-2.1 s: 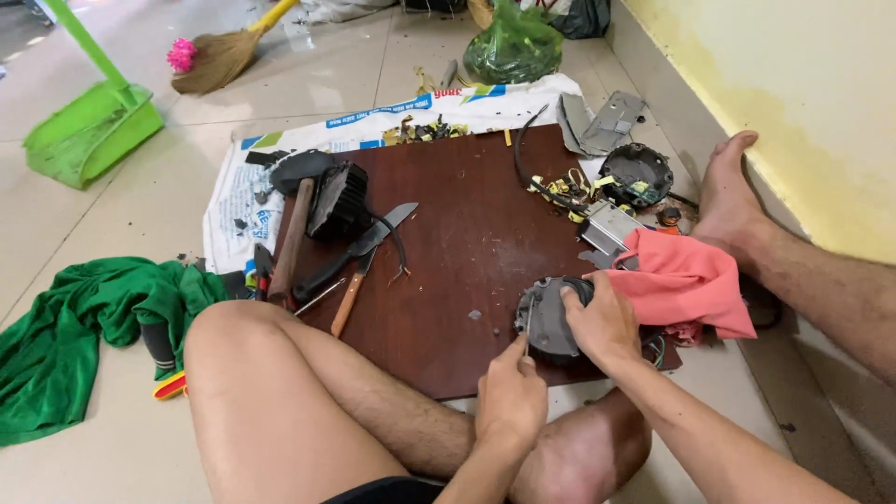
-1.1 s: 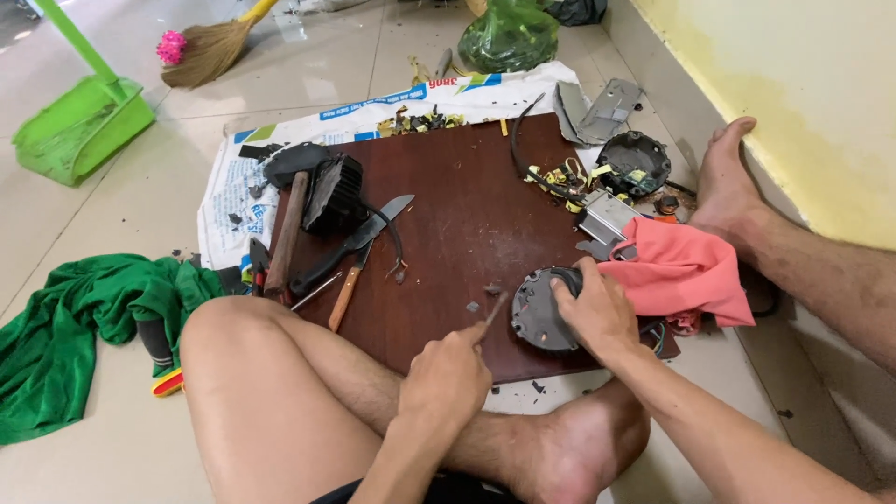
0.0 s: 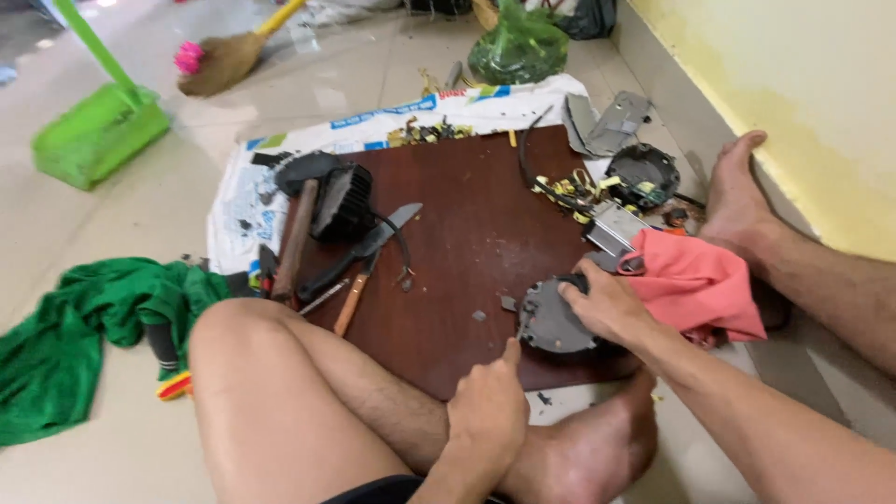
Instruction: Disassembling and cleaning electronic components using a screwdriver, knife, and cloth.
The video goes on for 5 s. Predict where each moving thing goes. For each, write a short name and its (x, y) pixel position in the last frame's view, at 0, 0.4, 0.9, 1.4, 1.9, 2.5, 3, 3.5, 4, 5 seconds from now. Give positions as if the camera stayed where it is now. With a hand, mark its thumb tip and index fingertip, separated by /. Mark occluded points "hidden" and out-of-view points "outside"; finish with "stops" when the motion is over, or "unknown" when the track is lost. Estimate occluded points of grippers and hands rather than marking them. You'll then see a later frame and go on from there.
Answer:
thin metal screwdriver: (514, 350) (485, 288) (496, 340) (524, 328) (510, 362) (493, 346) (514, 360) (540, 354) (499, 319) (489, 349)
left hand: (506, 395)/(509, 348) (480, 326)/(484, 298) (486, 353)/(492, 347) (510, 352)/(499, 344) (503, 379)/(508, 355) (485, 356)/(493, 344) (490, 388)/(513, 369) (541, 396)/(540, 367) (495, 344)/(497, 324) (475, 355)/(483, 343)
right hand: (565, 288)/(571, 280) (564, 291)/(575, 286) (564, 292)/(575, 283) (561, 294)/(567, 282) (572, 287)/(585, 280) (567, 290)/(580, 279) (568, 292)/(578, 281) (583, 287)/(599, 272) (576, 288)/(593, 277) (564, 292)/(579, 282)

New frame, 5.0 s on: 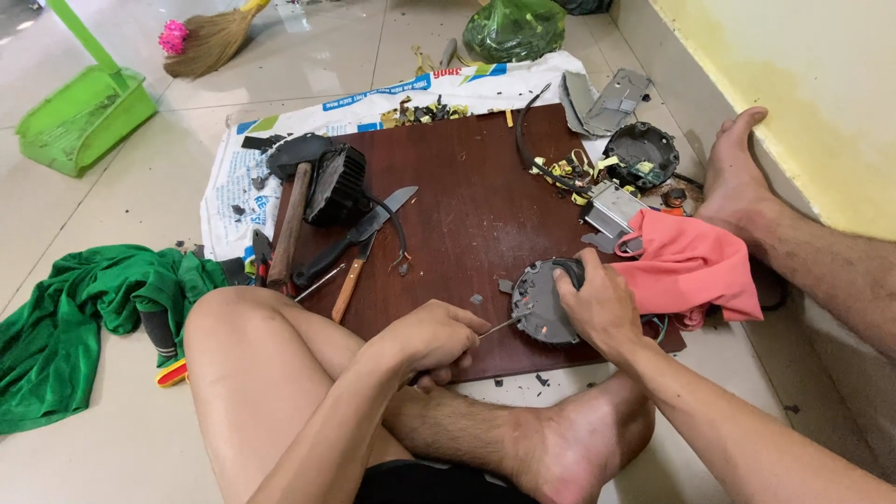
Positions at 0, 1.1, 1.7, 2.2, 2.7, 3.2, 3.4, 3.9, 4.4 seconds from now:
thin metal screwdriver: (484, 335) (505, 323) (501, 345) (519, 340) (538, 335) (518, 343) (516, 342) (521, 336) (536, 330)
left hand: (470, 341)/(478, 329) (490, 341)/(500, 335) (484, 372)/(497, 349) (484, 346)/(520, 341) (536, 374)/(538, 348) (507, 372)/(515, 347) (498, 366)/(513, 345) (504, 356)/(528, 337) (533, 348)/(532, 327)
right hand: (560, 276)/(576, 266) (566, 277)/(575, 265) (570, 275)/(586, 264) (566, 281)/(574, 272) (568, 279)/(578, 268) (572, 277)/(586, 272) (564, 280)/(580, 273) (563, 281)/(576, 277) (581, 274)/(599, 267)

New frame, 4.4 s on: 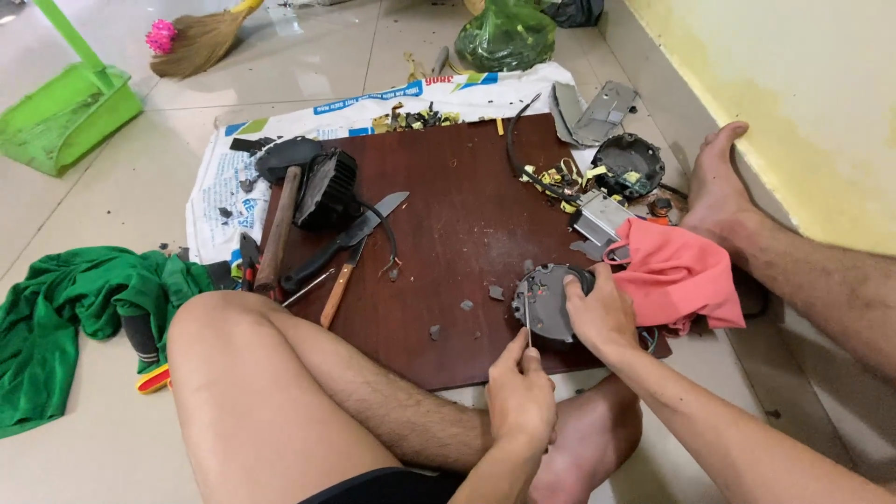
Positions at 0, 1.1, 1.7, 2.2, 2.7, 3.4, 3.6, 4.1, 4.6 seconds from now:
round gray electronic housing: (552, 305) (551, 328) (538, 319) (542, 319) (547, 322) (553, 320) (551, 318) (537, 297) (542, 308)
thin metal screwdriver: (529, 336) (519, 322) (531, 337) (509, 339) (504, 347) (427, 323) (430, 286) (480, 344) (471, 330)
left hand: (526, 353)/(525, 333) (494, 333)/(491, 334) (534, 371)/(533, 344) (498, 363)/(507, 342) (491, 382)/(501, 355) (413, 328)/(423, 324) (415, 296)/(425, 288) (472, 367)/(484, 339) (440, 367)/(461, 352)
right hand: (572, 280)/(590, 273) (545, 302)/(552, 290) (552, 291)/(566, 284) (529, 298)/(569, 281) (525, 272)/(537, 264) (535, 302)/(572, 282) (538, 303)/(568, 286) (537, 295)/(553, 264) (540, 294)/(525, 271)

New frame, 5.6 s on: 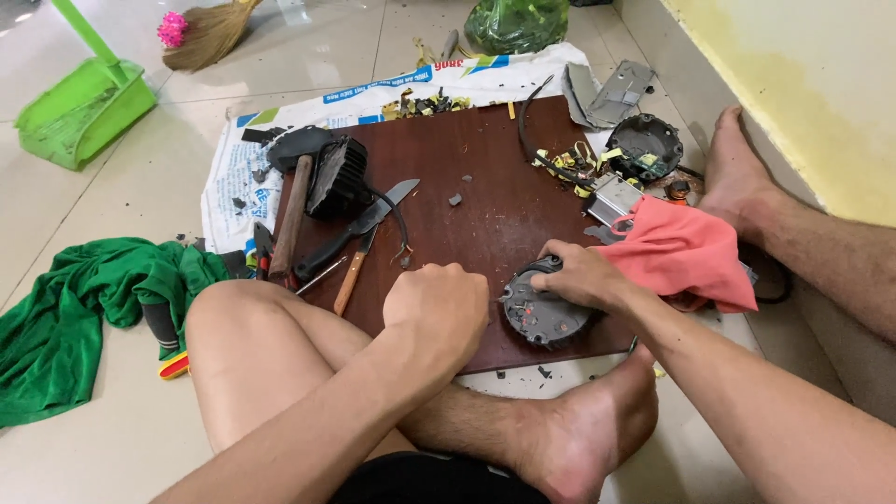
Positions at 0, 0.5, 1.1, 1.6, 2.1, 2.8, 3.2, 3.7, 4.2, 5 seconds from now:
round gray electronic housing: (549, 304) (552, 307) (549, 311) (546, 308) (553, 302) (556, 298) (564, 291) (553, 299) (550, 307) (552, 307)
thin metal screwdriver: (496, 301) hidden hidden hidden (470, 314) (470, 320) (480, 291) (480, 321) (485, 323) (513, 314)
left hand: (450, 311)/(455, 320) (478, 298)/(479, 305) (449, 310)/(461, 308) (470, 314)/(478, 315) (454, 320)/(463, 316) (457, 328)/(466, 318) (462, 304)/(470, 298) (461, 334)/(479, 321) (460, 339)/(481, 335) (491, 360)/(503, 329)
right hand: (530, 288)/(536, 266) (529, 287)/(538, 267) (540, 273)/(541, 271) (539, 273)/(542, 266) (545, 267)/(549, 263) (550, 258)/(554, 258) (564, 253)/(569, 254) (555, 264)/(560, 258) (547, 267)/(553, 264) (556, 272)/(568, 264)

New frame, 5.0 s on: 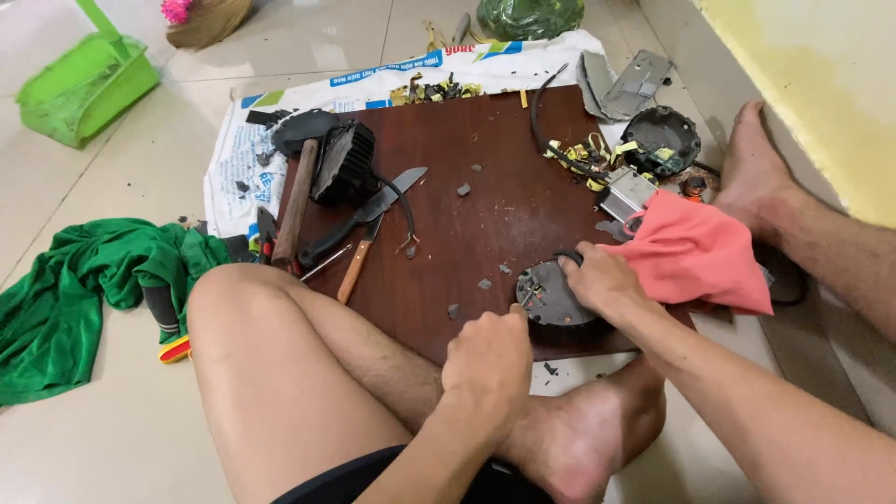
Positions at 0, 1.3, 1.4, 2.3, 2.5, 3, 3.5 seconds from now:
round gray electronic housing: (560, 298) (555, 300) (553, 296) (552, 263) (555, 266) stops
thin metal screwdriver: (522, 305) (476, 326) (479, 327) (498, 300) (517, 288) (518, 301) (505, 324)
left hand: (500, 351)/(512, 320) (470, 343)/(478, 324) (472, 343)/(482, 326) (474, 315)/(492, 308) (489, 301)/(494, 305) (506, 338)/(514, 334) (487, 354)/(500, 331)
right hand: (564, 263)/(576, 255) (554, 318)/(593, 269) (554, 314)/(591, 268) (544, 267)/(577, 226) (545, 271)/(575, 229) (564, 270)/(603, 241) (561, 275)/(595, 231)

